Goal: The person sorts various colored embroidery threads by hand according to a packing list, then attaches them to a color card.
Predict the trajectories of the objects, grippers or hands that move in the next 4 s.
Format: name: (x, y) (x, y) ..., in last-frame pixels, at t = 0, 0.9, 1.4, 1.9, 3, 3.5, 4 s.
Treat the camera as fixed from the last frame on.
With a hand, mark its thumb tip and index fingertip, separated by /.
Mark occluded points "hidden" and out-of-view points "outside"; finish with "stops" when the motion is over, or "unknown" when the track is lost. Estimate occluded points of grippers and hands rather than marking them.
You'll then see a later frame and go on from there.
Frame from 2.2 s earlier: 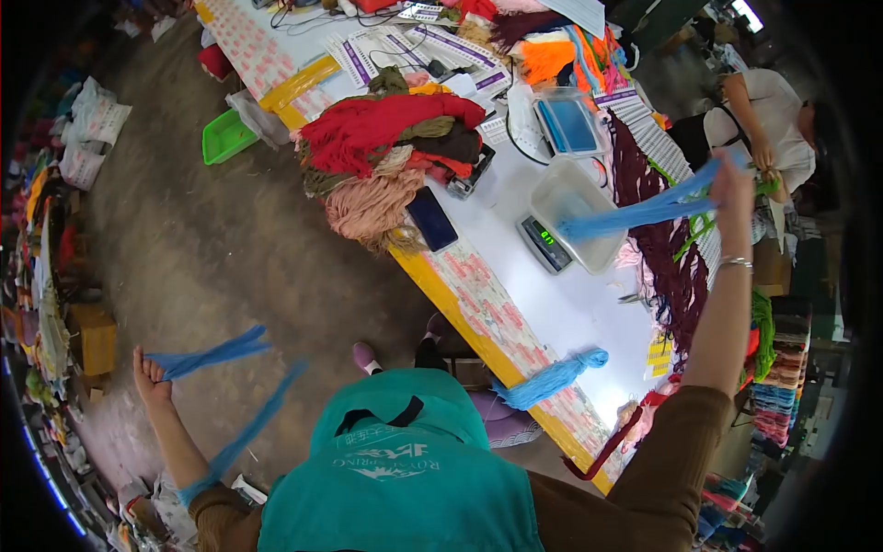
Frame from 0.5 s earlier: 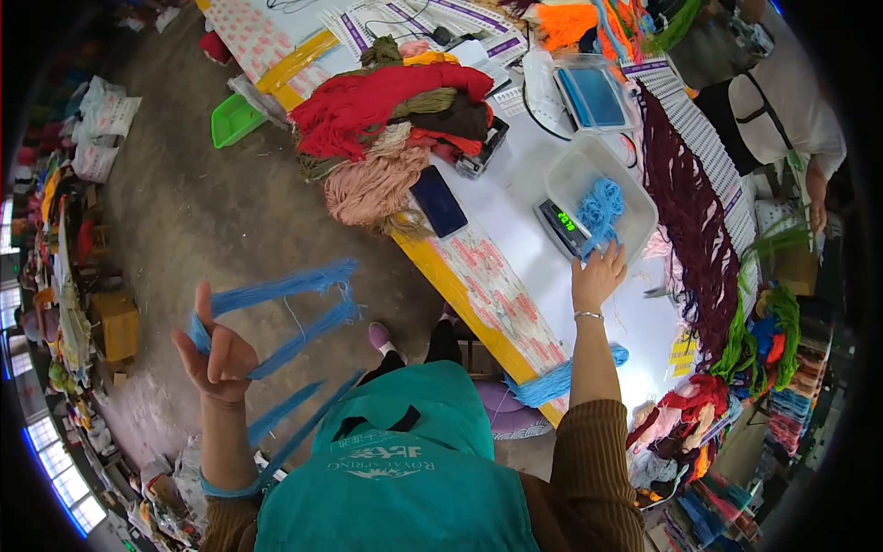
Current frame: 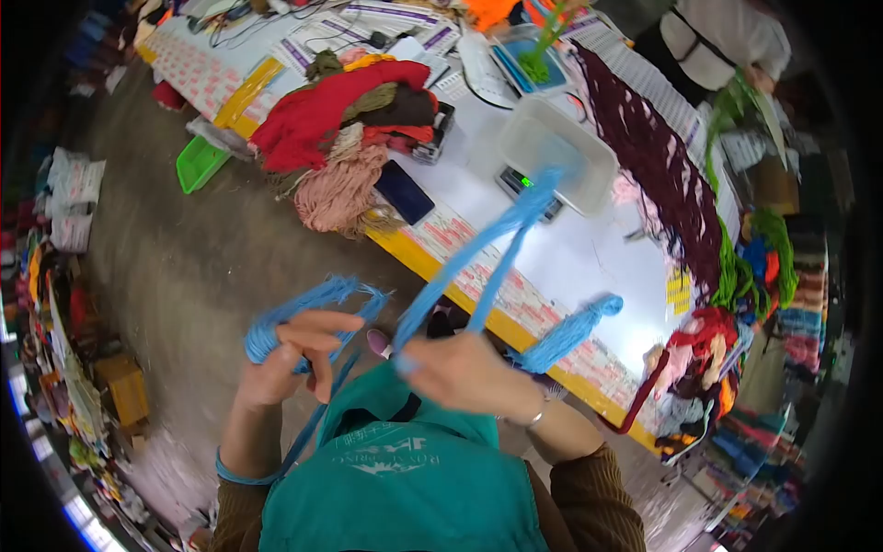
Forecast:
light blue thread bundle: (476, 255) (291, 362) (169, 472) (170, 531) (152, 542) (154, 543) outside
light blue thread bundle: (301, 310) (279, 364) (172, 476) (170, 532) (152, 542) (154, 543) outside
knotted light blue thread skein: (568, 334) (563, 337) (385, 368) (222, 426) (146, 482) (143, 505) (154, 535)
thin blue thread strand bundle: (269, 472) (235, 522) outside outside outside (153, 547) outside
left hand: (280, 348)/(317, 341) (294, 380)/(324, 385) (154, 475)/(158, 458) (167, 531)/(156, 521) (146, 538)/(144, 533) (148, 538)/(149, 537) outside
right hand: (413, 377)/(418, 367) (573, 313)/(585, 301) (377, 366)/(377, 361) (214, 421)/(210, 418) (141, 486)/(142, 486) (139, 511)/(141, 512) (152, 542)/(153, 543)

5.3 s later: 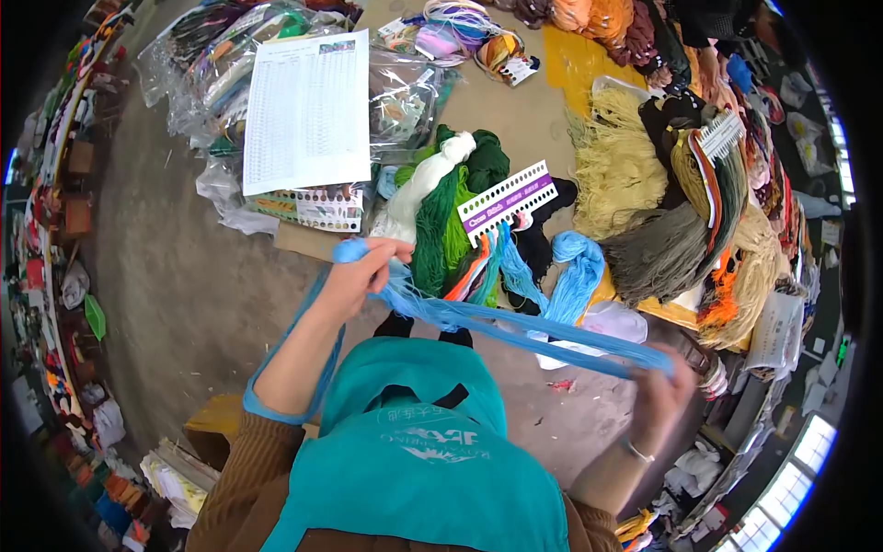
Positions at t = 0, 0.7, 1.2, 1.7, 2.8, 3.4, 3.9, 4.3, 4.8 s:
light blue thread bundle: (566, 345) (688, 266) (536, 219) (496, 298) (499, 306) (525, 286) (679, 283) (591, 236) (519, 233)
light blue thread bundle: (375, 269) (420, 248) (384, 254) (410, 333) (429, 274) (359, 320) (310, 293) (335, 247) (335, 247)
white and purple cross stitch card with threads: (506, 201) (521, 210) (457, 206) (460, 209) (460, 209) (460, 209) (460, 209) (460, 209) (449, 235)
thin blue thread strand bundle: (276, 411) (377, 390) (337, 375) (282, 532) (325, 523) outside (318, 467) (330, 415) (341, 419)
left hand: (390, 247)/(407, 249) (478, 231)/(472, 229) (395, 188)/(394, 182) (442, 434)/(525, 397) (451, 300)/(480, 287) (253, 404)/(318, 420) (340, 220)/(353, 229) (433, 244)/(441, 250) (432, 254)/(435, 251)
right hand: (648, 364)/(644, 362) (759, 264)/(753, 264) (520, 185)/(519, 191) (403, 355)/(360, 311) (460, 314)/(487, 290) (507, 308)/(508, 313) (784, 264)/(781, 265) (525, 187)/(529, 185) (484, 242)/(494, 236)

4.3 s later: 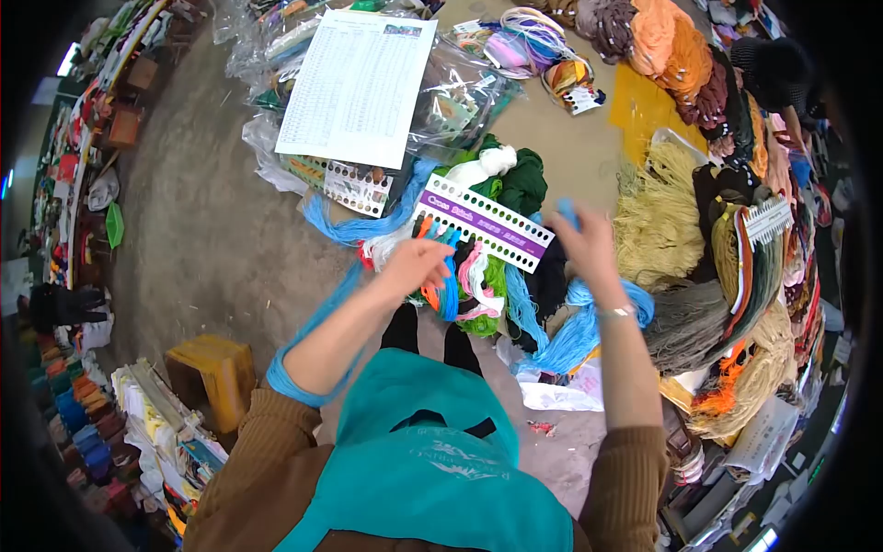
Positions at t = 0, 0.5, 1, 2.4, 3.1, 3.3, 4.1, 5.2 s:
light blue thread bundle: (607, 287) (531, 263) (531, 265) (527, 266) (487, 223) (456, 225) stops
white and purple cross stitch card with threads: (484, 222) (461, 245) (484, 212) (466, 209) (445, 231) (441, 227) (448, 224) (458, 228)
thin blue thread strand bundle: (292, 386) (302, 394) (317, 364) (300, 354) (299, 354) (308, 354) (304, 343) (302, 337)
left hand: (445, 250)/(452, 258) (440, 260)/(444, 258) (459, 212)/(458, 204) (445, 235)/(446, 238) (424, 222)/(427, 216) (430, 224)/(435, 220) (431, 221)/(436, 212) (436, 222)/(446, 217)
right hand: (553, 218)/(558, 217) (493, 262)/(505, 259) (519, 225)/(520, 227) (465, 245)/(461, 228) (467, 212)/(466, 202) (437, 221)/(437, 213) (443, 222)/(443, 212) (445, 222)/(446, 213)

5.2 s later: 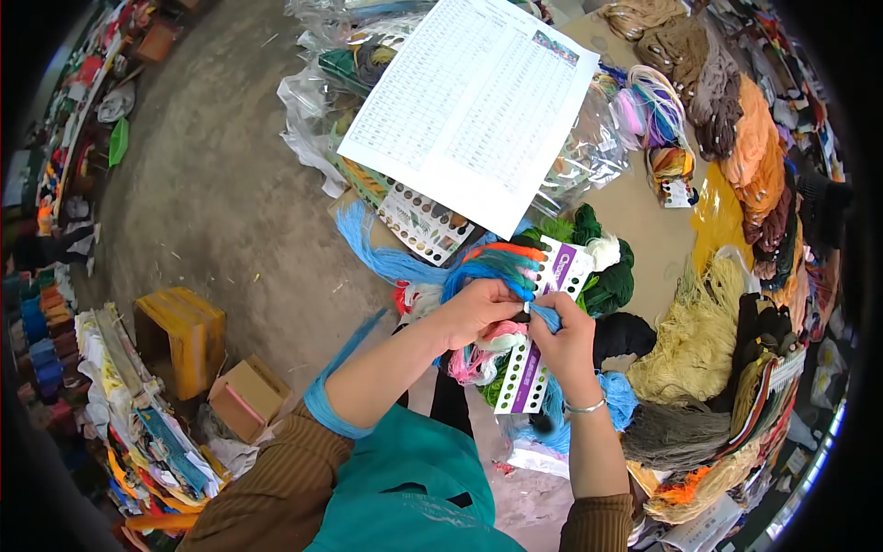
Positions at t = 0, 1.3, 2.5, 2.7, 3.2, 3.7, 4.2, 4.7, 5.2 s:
light blue thread bundle: (552, 324) (517, 279) (494, 280) (495, 279) (494, 278) (493, 279) (497, 285) stops
white and purple cross stitch card with threads: (544, 326) (543, 297) (538, 300) (542, 297) (538, 296) (537, 296) (536, 295) stops
left hand: (519, 308)/(529, 303) (511, 282)/(521, 285) (469, 268)/(475, 275) (464, 265)/(478, 283) (480, 293)/(489, 284) (479, 281)/(486, 283) (482, 286)/(490, 289) (479, 286)/(487, 282) (484, 283)/(513, 277)
right hand: (536, 318)/(540, 308) (524, 304)/(533, 279) (522, 303)/(531, 280) (522, 301)/(532, 278) stops

